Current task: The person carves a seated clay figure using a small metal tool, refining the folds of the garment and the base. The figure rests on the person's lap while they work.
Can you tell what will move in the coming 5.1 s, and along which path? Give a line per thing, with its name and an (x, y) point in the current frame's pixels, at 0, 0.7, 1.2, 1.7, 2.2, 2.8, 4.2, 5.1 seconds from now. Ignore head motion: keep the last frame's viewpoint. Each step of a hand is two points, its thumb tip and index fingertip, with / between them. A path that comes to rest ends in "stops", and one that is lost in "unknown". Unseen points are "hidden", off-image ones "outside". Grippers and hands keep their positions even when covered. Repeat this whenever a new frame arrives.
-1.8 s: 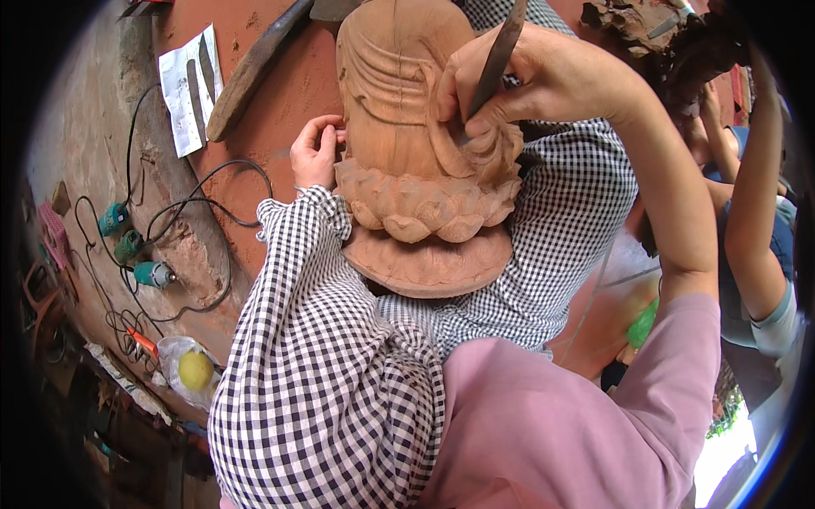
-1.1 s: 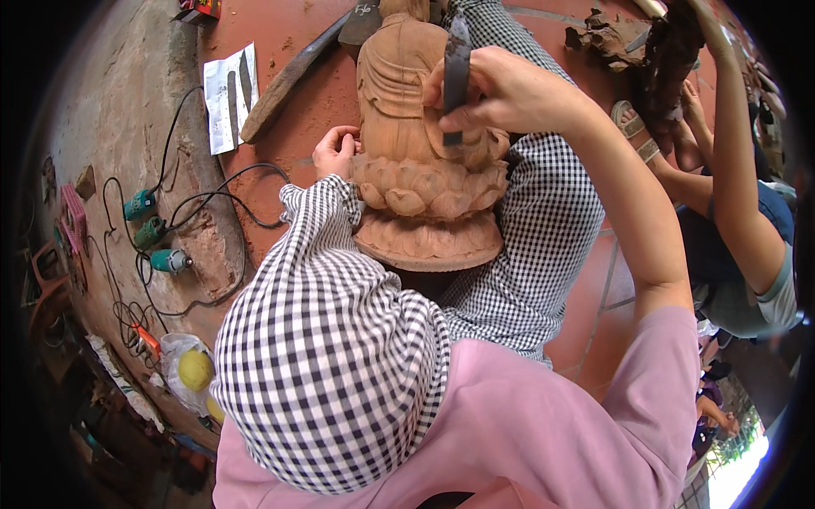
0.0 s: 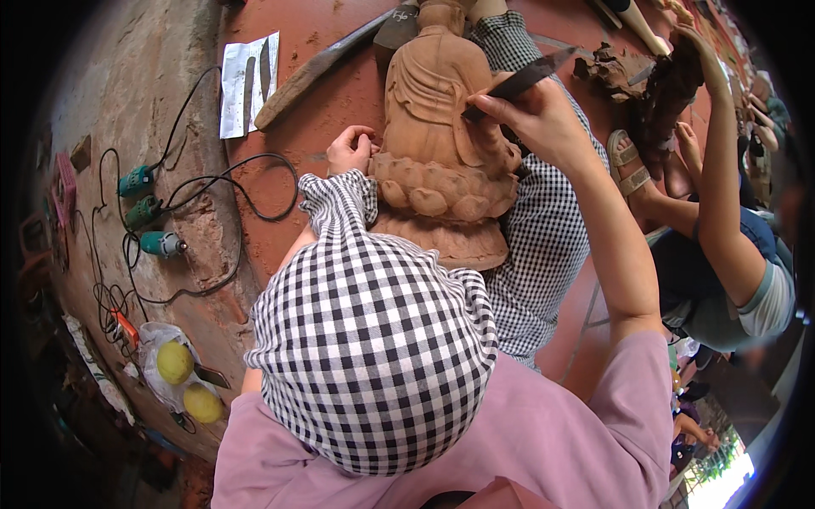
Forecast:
carved brown seated Buddha figure: (439, 137) (434, 117) stops
flat dark metal carving blade: (520, 83) (532, 70) (500, 100) (498, 92) (499, 99) (493, 110) (510, 173) (466, 148)
left hand: (363, 134)/(370, 132) outside/(611, 475) (655, 446)/(660, 435) (613, 484)/(620, 482) (604, 494)/(614, 491) (573, 504)/(597, 483) (514, 227)/(526, 197) (476, 158)/(488, 138)
right hand: (477, 106)/(478, 100) (482, 89)/(475, 91) (473, 123)/(473, 102) (475, 109)/(471, 103) (476, 110)/(468, 105) (472, 114)/(465, 103) (490, 153)/(498, 132) (476, 126)/(483, 111)

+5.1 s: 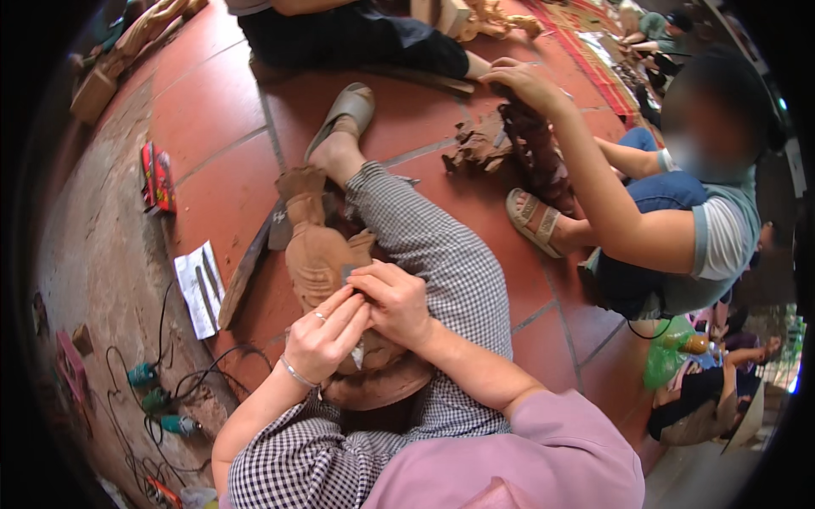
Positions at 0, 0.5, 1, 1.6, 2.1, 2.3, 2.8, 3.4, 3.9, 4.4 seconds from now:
flat dark metal carving blade: (353, 316) (357, 331) (356, 321) (373, 318) (387, 326) (390, 328) (393, 307) (390, 316) (354, 333) (348, 317)
left hand: (362, 320)/(362, 303) (363, 328)/(364, 314) (360, 323)/(366, 306) (373, 323)/(378, 306) (388, 329)/(388, 314) (392, 335)/(390, 322) (397, 328)/(398, 314) (400, 328)/(390, 315) (352, 326)/(355, 316) (350, 315)/(349, 307)
right hand: (356, 293)/(355, 280) (354, 311)/(352, 292) (353, 303)/(350, 281) (360, 300)/(361, 278) (369, 310)/(369, 287) (375, 312)/(372, 289) (380, 300)/(375, 278) (370, 320)/(371, 273) (360, 307)/(355, 291) (360, 294)/(353, 276)

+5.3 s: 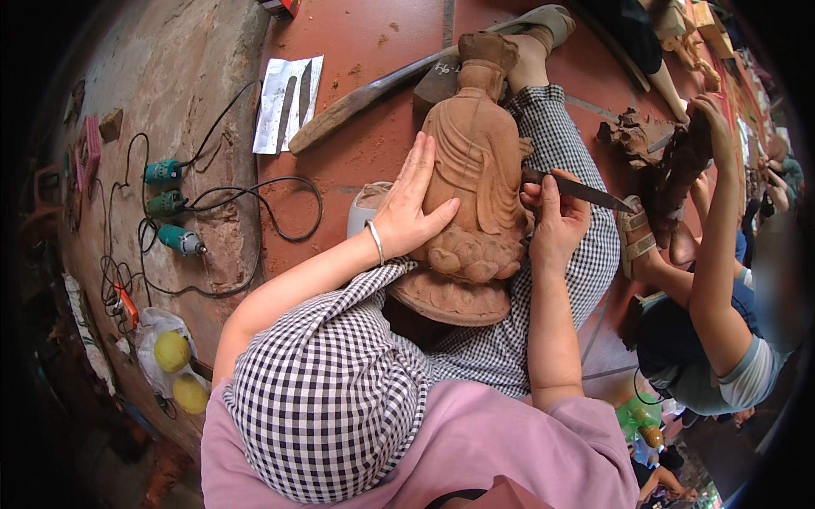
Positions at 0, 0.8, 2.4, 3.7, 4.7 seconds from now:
carved brown seated Buddha figure: (474, 185) (472, 184) (470, 188) (459, 183) (444, 196)
flat dark metal carving blade: (577, 190) (576, 205) (562, 205) (546, 205) (487, 174)
left hand: (453, 204)/(431, 136) (440, 158)/(420, 133) (458, 167)/(430, 158) (423, 137)/(436, 166) (438, 183)/(411, 134)
right hand: (549, 179)/(552, 171) (567, 182)/(564, 177) (552, 190)/(555, 175) (531, 177)/(528, 170) (449, 147)/(454, 131)

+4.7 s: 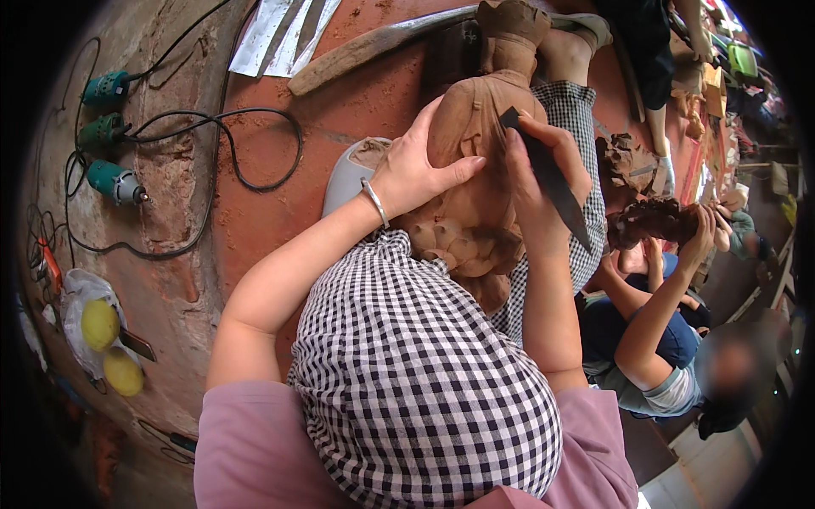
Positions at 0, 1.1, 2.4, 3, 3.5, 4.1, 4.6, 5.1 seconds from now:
flat dark metal carving blade: (548, 176) (549, 178) (551, 100) (541, 81) (554, 91) (540, 85) (546, 79) (535, 81)
left hand: (481, 164)/(448, 97) (480, 162)/(450, 115) (460, 169)/(436, 111) stops
right hand: (514, 133)/(526, 120) (515, 140)/(522, 129) (527, 149)/(513, 131) (517, 124)/(502, 111) (519, 133)/(507, 120) (520, 125)/(502, 113) (528, 116)/(508, 104) (509, 120)/(498, 104)

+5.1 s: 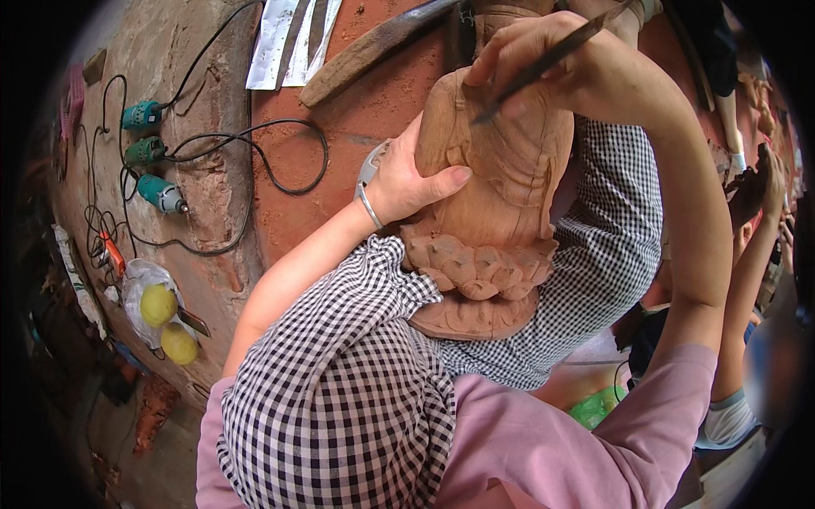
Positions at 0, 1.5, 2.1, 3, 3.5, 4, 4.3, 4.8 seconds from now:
flat dark metal carving blade: (544, 64) (499, 30) (611, 210) (555, 226) (569, 230) (613, 135) (583, 47) (586, 63)
left hand: (472, 177)/(456, 109) (476, 175)/(460, 103) (479, 178)/(460, 107) (479, 177)/(463, 106) (481, 177)/(460, 105) (479, 176)/(465, 109) (488, 175)/(474, 111) (489, 174)/(474, 112)
right hand: (515, 118)/(498, 100) (482, 71)/(464, 57) (570, 157)/(574, 157) (516, 160)/(529, 161) (532, 165)/(543, 168) (539, 151)/(557, 133) (532, 102)/(538, 77) (527, 93)/(533, 76)

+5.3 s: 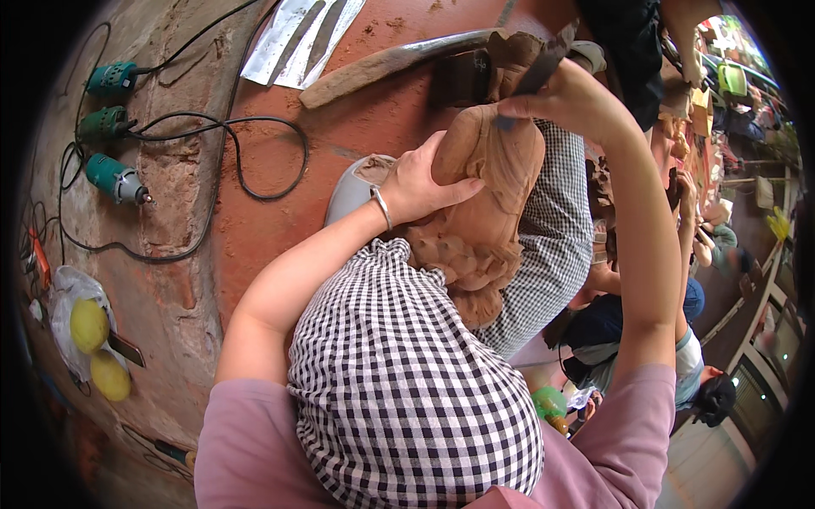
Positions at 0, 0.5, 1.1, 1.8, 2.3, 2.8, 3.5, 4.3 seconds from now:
flat dark metal carving blade: (537, 74) (538, 60) (561, 101) (559, 88) (565, 91) (555, 133) (552, 112) (588, 119)
right hand: (507, 112)/(513, 105) (499, 93)/(510, 86) (526, 103)/(528, 106) (521, 95)/(534, 100) (526, 104)/(529, 104) (521, 132)/(524, 123) (513, 134)/(519, 134) (541, 110)/(539, 106)

